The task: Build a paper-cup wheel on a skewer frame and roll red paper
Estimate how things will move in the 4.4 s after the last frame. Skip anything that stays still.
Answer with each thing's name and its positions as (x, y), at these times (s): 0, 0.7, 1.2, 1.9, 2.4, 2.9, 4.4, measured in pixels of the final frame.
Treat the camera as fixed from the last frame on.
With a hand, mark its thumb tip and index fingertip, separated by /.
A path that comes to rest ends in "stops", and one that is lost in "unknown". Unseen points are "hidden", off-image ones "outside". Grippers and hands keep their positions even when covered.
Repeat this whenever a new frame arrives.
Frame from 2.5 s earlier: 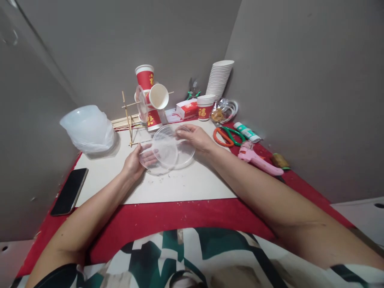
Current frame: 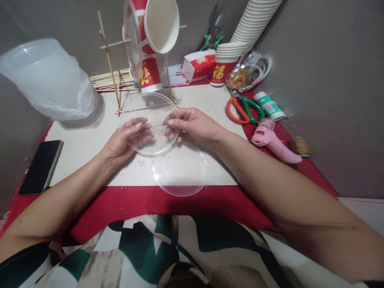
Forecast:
small clear plastic lid: (150, 124) (148, 126) (179, 128) (176, 129) (170, 134) (166, 137) (166, 137)
red paper-cup wheel on skewer frame: (149, 36) (149, 36) (149, 36) (149, 36) (149, 36) (149, 36) (138, 46)
left hand: (145, 126)/(144, 121) (144, 126)/(141, 122) (133, 125)/(130, 124) (170, 178)/(173, 178) unknown
right hand: (162, 125)/(166, 126) (161, 125)/(164, 127) (185, 108)/(181, 105) (184, 112)/(179, 109) (178, 117)/(176, 116) (178, 117)/(174, 118) (171, 42)/(173, 50)

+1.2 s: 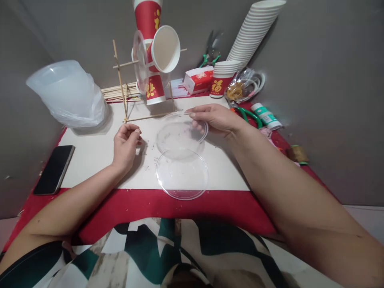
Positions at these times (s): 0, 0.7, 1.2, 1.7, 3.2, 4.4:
small clear plastic lid: (182, 135) (180, 136) (173, 140) (169, 143) stops
red paper-cup wheel on skewer frame: (154, 55) (154, 55) (154, 55) (154, 55) (147, 65) (141, 62)
left hand: (140, 132)/(138, 131) (174, 182)/(176, 182) unknown
right hand: (187, 118)/(184, 115) (186, 121)/(182, 118) (182, 125)/(180, 124) (181, 126)/(178, 126) (175, 61)/(176, 67) (158, 73)/(163, 77)

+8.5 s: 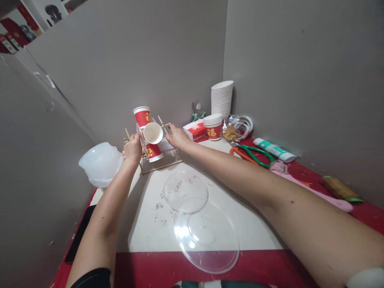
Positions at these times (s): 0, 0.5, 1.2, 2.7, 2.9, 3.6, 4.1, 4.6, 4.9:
left hand: (137, 140)/(139, 138) (140, 140)/(142, 136) (144, 146)/(142, 131) (136, 143)/(137, 148) (135, 141)/(136, 148) (132, 140)/(135, 148) (134, 141)/(136, 146) (138, 143)/(138, 145) (136, 143)/(137, 145)
right hand: (167, 135)/(168, 130) (168, 136)/(169, 126) (172, 132)/(171, 129) (172, 128)/(173, 127) (173, 128)/(173, 124) (167, 135)/(168, 137) (168, 136)/(167, 135) (172, 123)/(174, 125) (173, 121)/(175, 124)

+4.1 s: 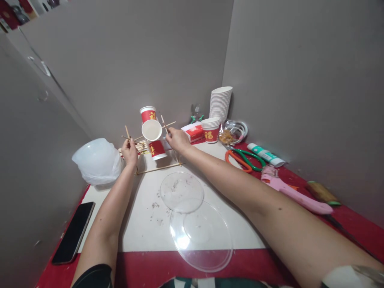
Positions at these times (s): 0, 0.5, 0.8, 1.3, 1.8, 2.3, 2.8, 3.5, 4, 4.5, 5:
right hand: (167, 135)/(166, 134) (172, 122)/(173, 125) (173, 121)/(175, 124) (175, 123)/(176, 125) (175, 123)/(175, 124) (176, 124)/(175, 125) (171, 124)/(174, 126) (166, 136)/(166, 132) (168, 136)/(166, 131) stops

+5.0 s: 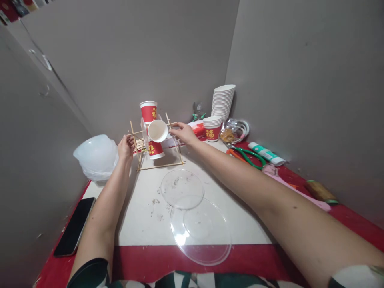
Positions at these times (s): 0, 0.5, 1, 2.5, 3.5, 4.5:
small clear plastic lid: (182, 189) (182, 189) (182, 189) (192, 207) (188, 211) (148, 217)
large clear plastic lid: (200, 230) (200, 230) (200, 230) (200, 230) (200, 230) (174, 208)
left hand: (126, 132)/(130, 137) (121, 142)/(124, 144) (155, 181)/(154, 175) (187, 213)/(182, 190) (180, 215)/(188, 196) (161, 218)/(160, 196)
right hand: (169, 131)/(170, 128) (179, 141)/(179, 136) (214, 185)/(209, 181) (212, 253)/(203, 217) (190, 220)/(186, 220) (183, 189)/(189, 191)

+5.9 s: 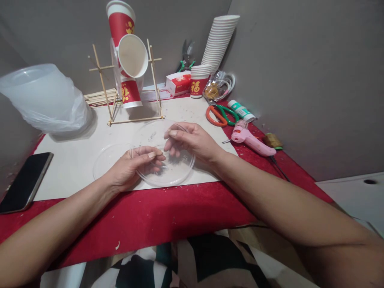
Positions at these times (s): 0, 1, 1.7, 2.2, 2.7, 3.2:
large clear plastic lid: (164, 154) (160, 153) (157, 150) (160, 158) (162, 164) (165, 164)
pink glue gun: (251, 140) (251, 140) (251, 140) (251, 140) (243, 133) (262, 125)
left hand: (162, 156)/(162, 155) (162, 155)/(162, 155) (161, 151)/(159, 149) (154, 146)/(157, 148) (158, 159)/(153, 151) (157, 157)/(153, 147)
right hand: (165, 134)/(166, 139) (165, 134)/(166, 138) (164, 129)/(169, 136) (247, 94)/(243, 100) (243, 138)/(244, 128) (255, 131)/(268, 121)

